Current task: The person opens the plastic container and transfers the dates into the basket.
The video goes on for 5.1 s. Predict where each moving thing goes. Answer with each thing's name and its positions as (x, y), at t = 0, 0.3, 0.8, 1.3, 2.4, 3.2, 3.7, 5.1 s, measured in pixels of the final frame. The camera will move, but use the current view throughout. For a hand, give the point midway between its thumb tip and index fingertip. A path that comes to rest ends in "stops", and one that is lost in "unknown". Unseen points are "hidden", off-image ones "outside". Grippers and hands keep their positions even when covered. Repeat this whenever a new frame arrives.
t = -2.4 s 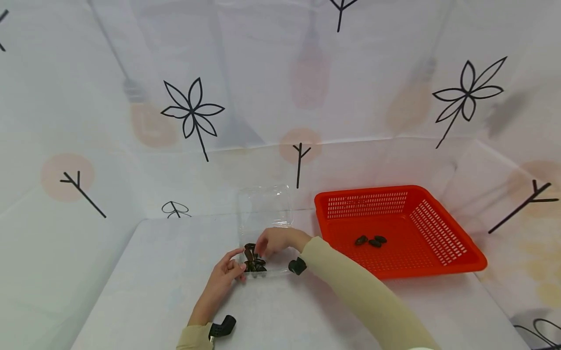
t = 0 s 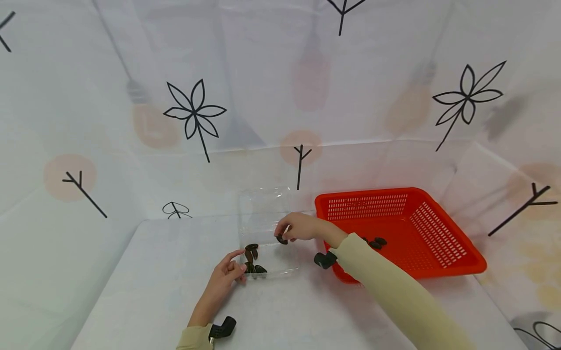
dark brown date: (281, 239) (293, 229) (323, 218) (353, 222) (367, 237) stops
right hand: (287, 239) (299, 229) (331, 217) (362, 220) (380, 232) (373, 224) (357, 222) (290, 230)

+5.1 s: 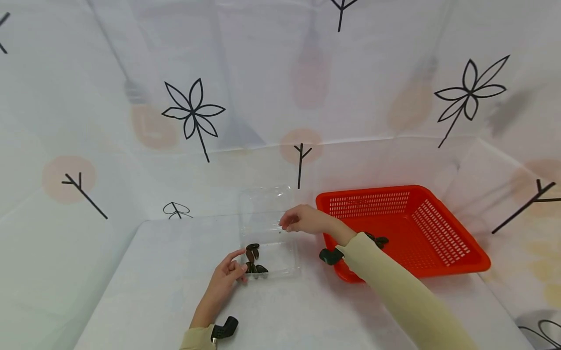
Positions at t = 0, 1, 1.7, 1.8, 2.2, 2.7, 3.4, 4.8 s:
dark brown date: (261, 269) (261, 269) (268, 269) (268, 269) (267, 269) (269, 267) (275, 255) (327, 227)
right hand: (291, 230) (272, 250) (269, 271) (271, 272) (274, 273) (273, 269) (279, 255) (334, 228)

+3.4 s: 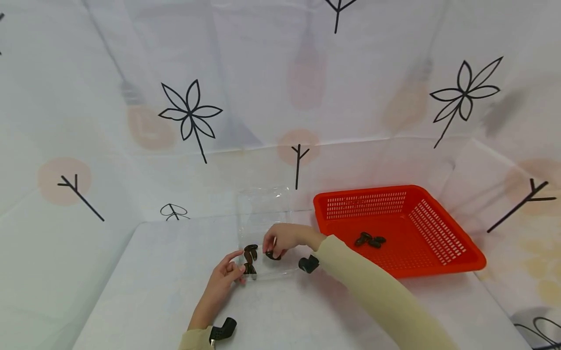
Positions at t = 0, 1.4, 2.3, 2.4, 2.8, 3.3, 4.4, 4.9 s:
dark brown date: (273, 256) (325, 227) (367, 248) (369, 251) stops
right hand: (277, 255) (331, 228) (373, 249) (374, 250) (375, 248) (374, 240) (314, 230) (284, 236)

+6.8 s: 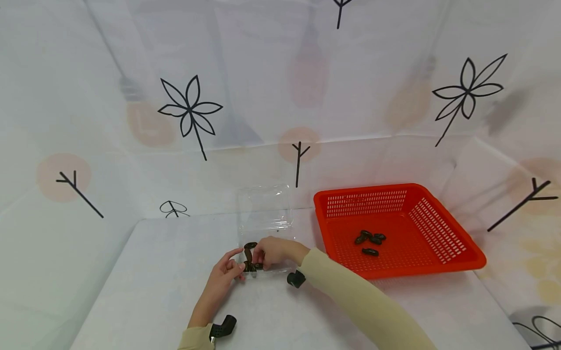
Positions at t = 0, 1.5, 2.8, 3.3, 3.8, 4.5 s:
dark brown date: (258, 265) (266, 245) (325, 213) (356, 214) (376, 228) (380, 233)
right hand: (269, 268) (274, 249) (332, 217) (364, 218) (385, 231) (389, 232)

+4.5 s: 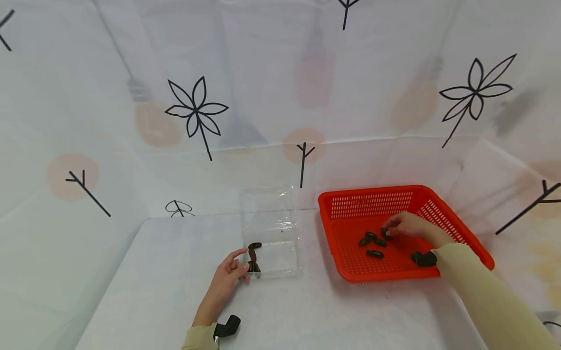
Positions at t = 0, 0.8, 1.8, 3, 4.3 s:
right hand: (394, 234) (388, 228) (350, 221) (291, 231) (266, 251)

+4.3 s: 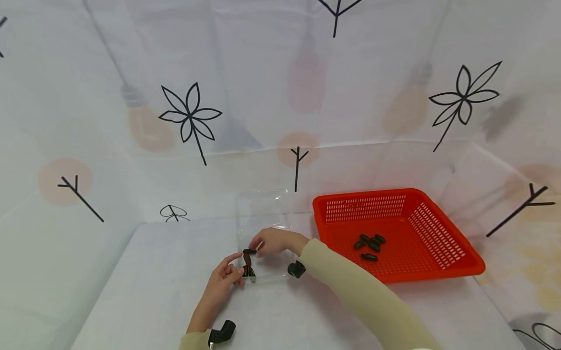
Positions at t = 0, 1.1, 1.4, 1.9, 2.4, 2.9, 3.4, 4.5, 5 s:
dark brown date: (250, 252) (261, 265) (261, 266) (266, 259) (282, 242) (313, 231) (340, 232) (350, 248) (356, 253)
right hand: (261, 255) (271, 267) (272, 267) (277, 261) (292, 245) (324, 233) (350, 234) (360, 247) (360, 245)

